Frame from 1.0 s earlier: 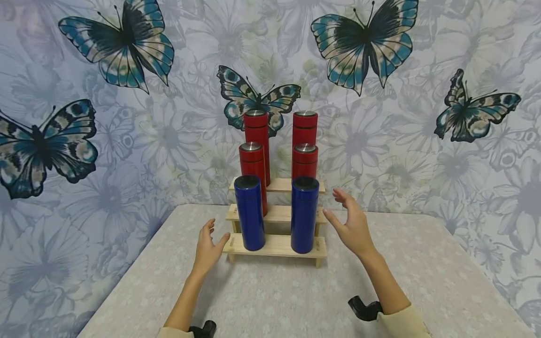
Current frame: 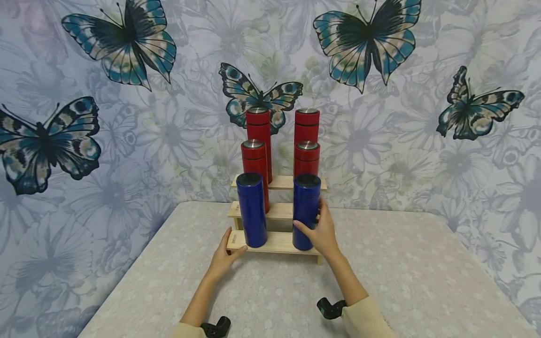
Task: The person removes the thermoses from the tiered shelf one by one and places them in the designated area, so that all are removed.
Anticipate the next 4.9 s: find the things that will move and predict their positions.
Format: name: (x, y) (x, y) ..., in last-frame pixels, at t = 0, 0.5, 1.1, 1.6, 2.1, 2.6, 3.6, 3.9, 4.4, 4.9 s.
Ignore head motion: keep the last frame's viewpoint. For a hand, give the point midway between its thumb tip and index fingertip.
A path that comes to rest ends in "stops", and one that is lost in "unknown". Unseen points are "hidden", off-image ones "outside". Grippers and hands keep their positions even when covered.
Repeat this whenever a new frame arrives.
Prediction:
blue thermos: (306, 212) (305, 212) (318, 207) (364, 186) (359, 200) (358, 204) stops
right hand: (300, 207) (300, 208) (316, 206) (360, 184) (356, 194) (354, 199) (355, 212) (353, 204) (280, 199) (247, 203)

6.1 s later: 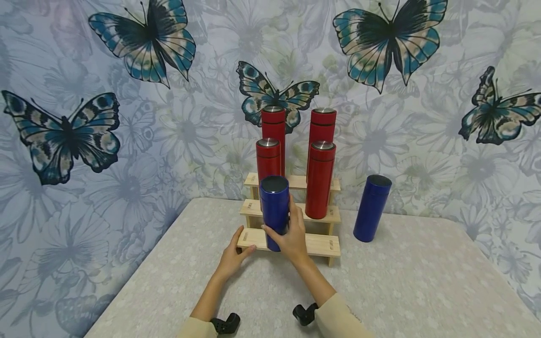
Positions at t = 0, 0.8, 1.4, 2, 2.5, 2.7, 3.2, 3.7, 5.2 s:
blue thermos: (276, 213) (398, 191) (418, 198) (412, 210) (410, 211) stops
right hand: (270, 211) (392, 192) (414, 194) (408, 206) (406, 208) (405, 208) (412, 207) (397, 182) (313, 178)

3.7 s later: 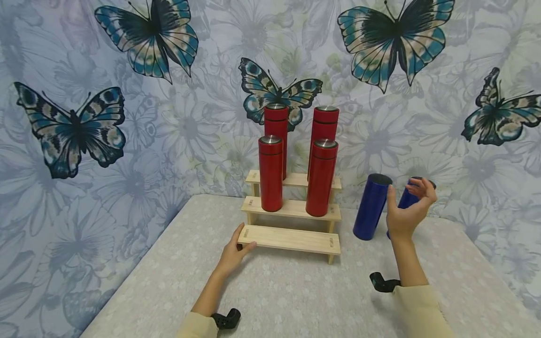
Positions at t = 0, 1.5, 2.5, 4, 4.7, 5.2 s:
glossy red thermos: (321, 178) (321, 180) (373, 194) (431, 238) stops
right hand: (400, 182) (314, 177) (367, 195) (425, 236) stops

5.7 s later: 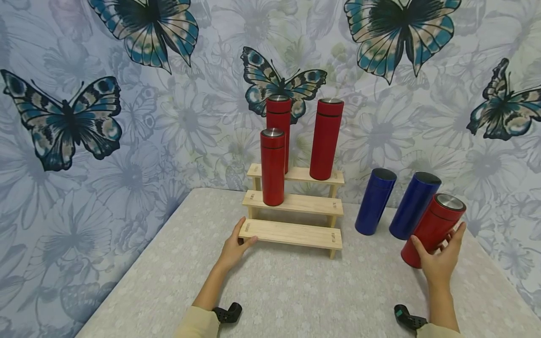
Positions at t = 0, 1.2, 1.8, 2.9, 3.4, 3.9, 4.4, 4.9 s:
glossy red thermos: (273, 167) (273, 167) (273, 167) (275, 171) (299, 183) (354, 196) (380, 213) (385, 224)
right hand: (431, 230) (326, 160) (280, 161) (271, 170) (297, 182) (350, 197) (376, 212) (383, 222)

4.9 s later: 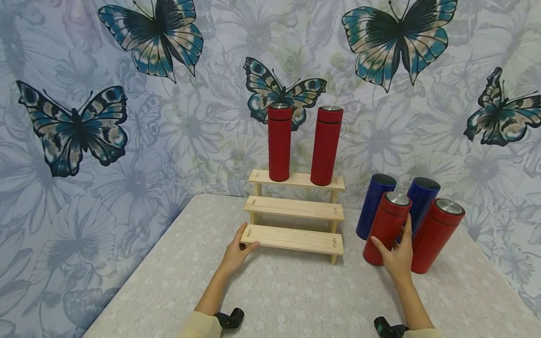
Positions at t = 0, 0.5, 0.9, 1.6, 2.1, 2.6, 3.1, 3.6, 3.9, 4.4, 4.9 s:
matte red thermos: (326, 146) (326, 146) (326, 146) (326, 146) (326, 146) (325, 145) (326, 146) (324, 156) (325, 167) (347, 192) (412, 220)
right hand: (384, 226) (385, 228) (387, 227) (373, 197) (330, 151) (320, 148) (320, 147) (319, 159) (320, 170) (343, 198) (407, 227)

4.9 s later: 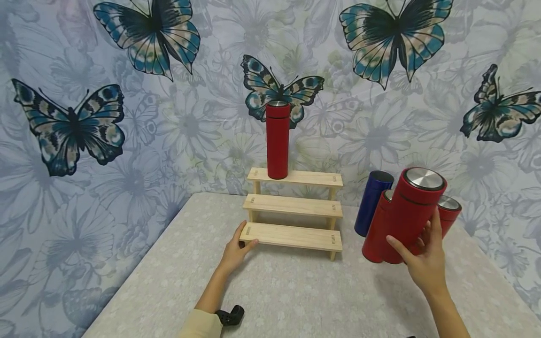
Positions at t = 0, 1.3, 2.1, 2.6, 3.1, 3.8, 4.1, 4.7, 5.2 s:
matte red thermos: (409, 216) (461, 255) (457, 260) stops
right hand: (404, 223) (456, 259) (453, 262) (470, 259) (462, 231) (320, 178) (299, 170) (282, 150) (275, 138)

